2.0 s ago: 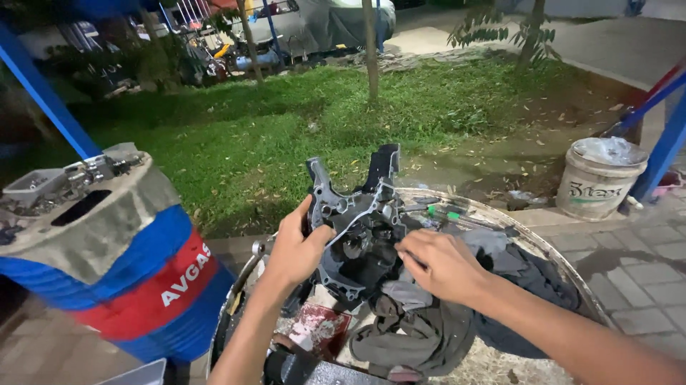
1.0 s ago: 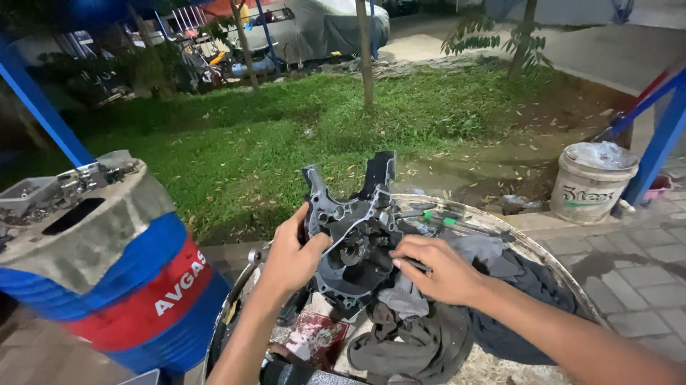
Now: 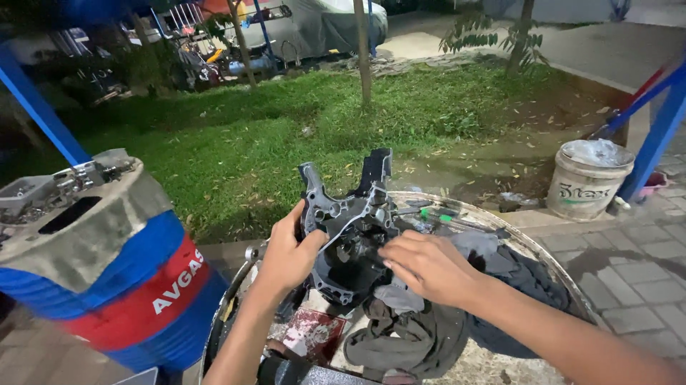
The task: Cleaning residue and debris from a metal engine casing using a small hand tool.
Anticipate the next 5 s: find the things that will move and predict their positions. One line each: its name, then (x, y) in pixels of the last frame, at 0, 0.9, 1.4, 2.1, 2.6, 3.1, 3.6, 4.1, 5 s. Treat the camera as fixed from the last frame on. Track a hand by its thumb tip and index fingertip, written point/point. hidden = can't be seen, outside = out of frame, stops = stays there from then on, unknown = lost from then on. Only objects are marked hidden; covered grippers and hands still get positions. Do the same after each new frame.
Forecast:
small metal scraper blade: (388, 260) (420, 246) (414, 252) (408, 258) (401, 262) (400, 263) (389, 264) (400, 260) (417, 244)
right hand: (388, 263)/(387, 265) (408, 244)/(409, 251) (403, 258)/(406, 263) (395, 264)/(395, 268) (396, 271)/(395, 271) (393, 266)/(394, 270) (393, 268)/(400, 269) (398, 266)/(398, 265) (404, 249)/(410, 257)

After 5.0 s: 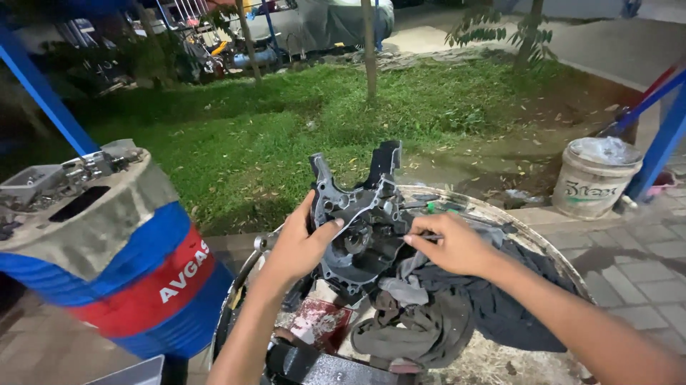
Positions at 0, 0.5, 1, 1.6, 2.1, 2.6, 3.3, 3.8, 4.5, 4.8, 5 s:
small metal scraper blade: (423, 236) (410, 245) (390, 257) (400, 250) (397, 259) (412, 250) (402, 250) (412, 251) (407, 251) (406, 257) (411, 248)
right hand: (411, 241)/(416, 249) (409, 245)/(405, 253) (398, 264)/(403, 266) (407, 255)/(415, 259) (402, 263)/(403, 268) (405, 255)/(406, 258) (406, 255)/(406, 260) (407, 253)/(409, 259) (401, 254)/(402, 259) (397, 255)/(400, 266) (403, 252)/(404, 256)

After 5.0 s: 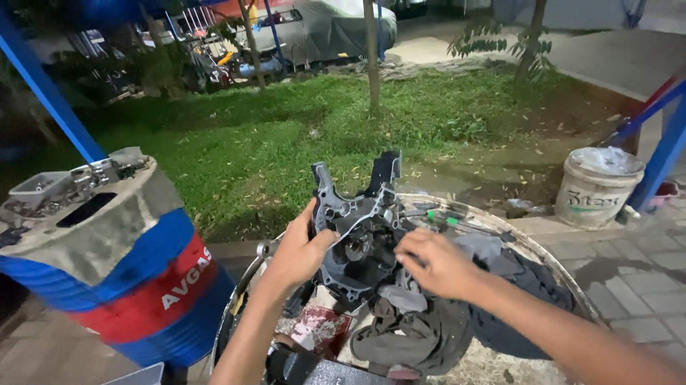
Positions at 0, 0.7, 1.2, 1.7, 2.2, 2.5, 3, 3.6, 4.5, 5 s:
small metal scraper blade: (411, 256) (407, 256) (407, 252) (405, 257) (409, 249) (410, 254) (389, 260) (408, 256) (401, 269) (410, 260)
left hand: (327, 235)/(314, 197) (328, 236)/(313, 199) (327, 236)/(313, 199) (328, 234)/(316, 195) (325, 235)/(314, 198) (328, 236)/(314, 198) (330, 237)/(315, 198) (328, 237)/(315, 198) (343, 254)/(314, 200) (330, 252)/(314, 202)
right hand: (402, 260)/(403, 264) (400, 255)/(400, 263) (401, 254)/(404, 258) (398, 256)/(402, 264) (400, 250)/(403, 253) (400, 254)/(403, 260) (391, 269)/(399, 272) (400, 260)/(404, 263) (392, 272)/(394, 272) (399, 262)/(406, 265)

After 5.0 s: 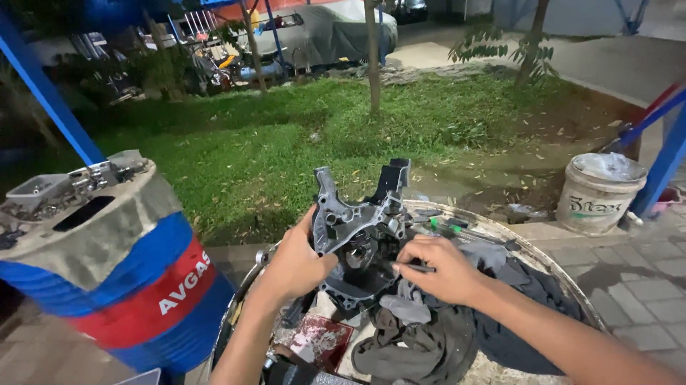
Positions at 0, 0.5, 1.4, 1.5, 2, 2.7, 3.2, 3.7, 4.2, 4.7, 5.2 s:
small metal scraper blade: (414, 267) (402, 270) (411, 251) (407, 259) (403, 262) (386, 306) (386, 257) (382, 256) (387, 263) (379, 259) (384, 263)
right hand: (402, 270)/(409, 273) (384, 264)/(393, 272) (390, 252)/(389, 252) (384, 258)/(384, 259) (387, 274)/(385, 269) (384, 320)/(393, 310) (398, 263)/(381, 252) (400, 263)/(383, 256) (394, 269)/(383, 270) (403, 267)/(389, 272) (395, 268)/(390, 268)

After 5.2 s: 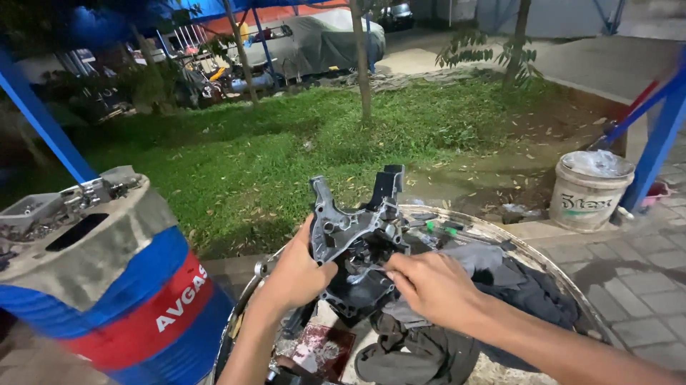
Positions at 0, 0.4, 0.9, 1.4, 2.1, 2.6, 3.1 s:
small metal scraper blade: (383, 269) (386, 269) (375, 269) (387, 263) (409, 269) stops
left hand: (336, 268)/(311, 216) (336, 266)/(314, 216) (333, 275)/(322, 220) (329, 273)/(328, 226) (337, 276)/(325, 224) (341, 279)/(322, 225) (344, 281)/(319, 224)
right hand: (394, 274)/(389, 274) (400, 276)/(395, 277) (384, 277)/(384, 274) (397, 261)/(390, 267) (425, 286)/(414, 276) (423, 276)/(420, 275) (424, 269)/(416, 267)

